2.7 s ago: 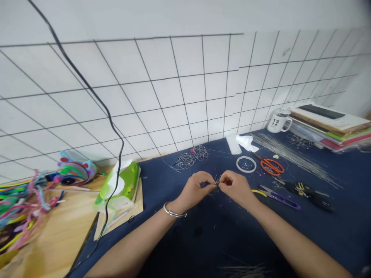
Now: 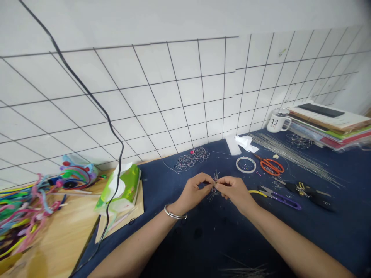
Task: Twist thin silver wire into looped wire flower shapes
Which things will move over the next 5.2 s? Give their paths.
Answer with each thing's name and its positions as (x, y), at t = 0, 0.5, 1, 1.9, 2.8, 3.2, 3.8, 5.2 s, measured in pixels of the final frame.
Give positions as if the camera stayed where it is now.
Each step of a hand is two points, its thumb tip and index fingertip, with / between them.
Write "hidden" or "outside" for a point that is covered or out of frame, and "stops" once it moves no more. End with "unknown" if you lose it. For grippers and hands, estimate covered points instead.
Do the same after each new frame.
looped silver wire flower: (214, 188) (213, 188) (206, 191) (213, 196) (209, 202) (215, 204) (207, 195) (214, 198)
left hand: (211, 185)/(214, 185) (204, 185)/(212, 182) (199, 183)/(203, 182) (210, 184)/(217, 177) (214, 189)/(219, 183) (215, 193)/(216, 192) (207, 189)/(208, 192) (210, 193)/(212, 197)
right hand: (217, 185)/(216, 185) (216, 186)/(216, 188) (218, 183)/(218, 187) (218, 192)/(215, 196) (214, 192)/(212, 195) (219, 191)/(217, 195) (216, 186)/(212, 188) (219, 193)/(218, 196)

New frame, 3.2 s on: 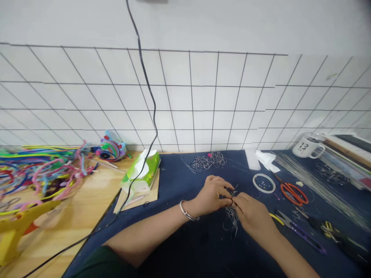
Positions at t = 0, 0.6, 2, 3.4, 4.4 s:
looped silver wire flower: (231, 215) (226, 203) (231, 208) (235, 202) (234, 201)
left hand: (234, 204)/(235, 203) (226, 197)/(228, 200) (229, 202)/(231, 206) (232, 195)/(236, 193) (232, 192)/(234, 192)
right hand: (236, 203)/(233, 206) (237, 197)/(232, 198) (237, 205)/(235, 207) (239, 203)/(240, 208) (239, 199)/(238, 197)

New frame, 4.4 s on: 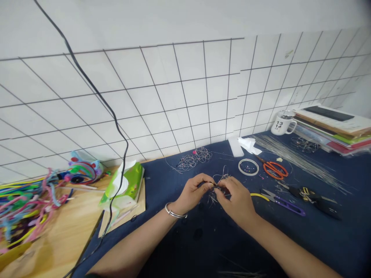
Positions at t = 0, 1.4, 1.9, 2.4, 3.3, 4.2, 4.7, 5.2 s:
looped silver wire flower: (216, 192) (212, 210) (219, 198) (220, 192) (225, 204) (230, 208) (227, 208) (224, 208)
left hand: (212, 184)/(215, 183) (214, 188)/(215, 191) (206, 176)/(209, 179) (212, 179)/(214, 182) (225, 184)/(224, 185) (228, 192)/(223, 185) (227, 197)/(226, 195) (223, 194)/(224, 194)
right hand: (220, 189)/(219, 187) (220, 192)/(219, 195) (227, 185)/(225, 189) (231, 177)/(230, 168) (227, 189)/(224, 189) (228, 184)/(226, 186) (234, 179)/(235, 179) (226, 192)/(228, 195)

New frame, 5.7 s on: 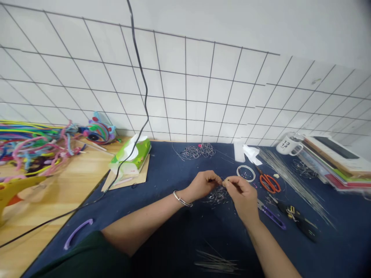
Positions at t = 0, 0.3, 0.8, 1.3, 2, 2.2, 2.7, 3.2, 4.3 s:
looped silver wire flower: (217, 195) (216, 194) (218, 194) (221, 197) (220, 202) stops
right hand: (228, 183)/(226, 184) (220, 188)/(216, 187) (223, 184)/(220, 184) (226, 185)/(224, 184) (226, 183)/(225, 183) (227, 182)/(224, 182) (227, 185)/(225, 187) (228, 184)/(229, 184) (227, 186)/(226, 185)

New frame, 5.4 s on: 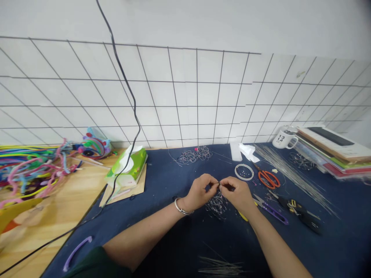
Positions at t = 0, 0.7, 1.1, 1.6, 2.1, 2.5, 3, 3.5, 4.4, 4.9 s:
looped silver wire flower: (217, 203) (220, 202) (220, 202) (219, 201) (215, 197) (212, 192) (215, 191) (217, 194) (213, 192) (217, 192)
left hand: (216, 185)/(217, 187) (216, 184)/(218, 186) (217, 184)/(218, 186) (216, 182)/(218, 184) (214, 180)/(216, 184) (213, 177)/(213, 179) (217, 181)/(214, 178) (217, 185)/(214, 183) (217, 179)/(215, 180) (216, 182)/(216, 181)

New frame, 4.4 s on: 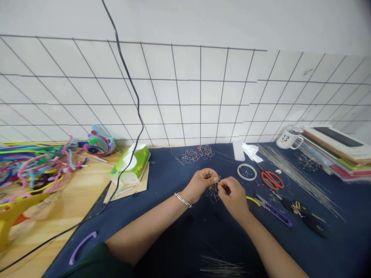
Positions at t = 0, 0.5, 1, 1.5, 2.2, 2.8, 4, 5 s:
looped silver wire flower: (216, 192) (219, 192) (225, 188) (222, 188) (217, 192) (217, 172) (214, 202) (221, 201)
left hand: (220, 178)/(217, 179) (219, 181)/(219, 181) (224, 189)/(223, 185) (220, 197)/(225, 195) (223, 180)/(222, 172) (217, 183)/(222, 179) (219, 182)/(220, 180) (219, 182)/(219, 183)

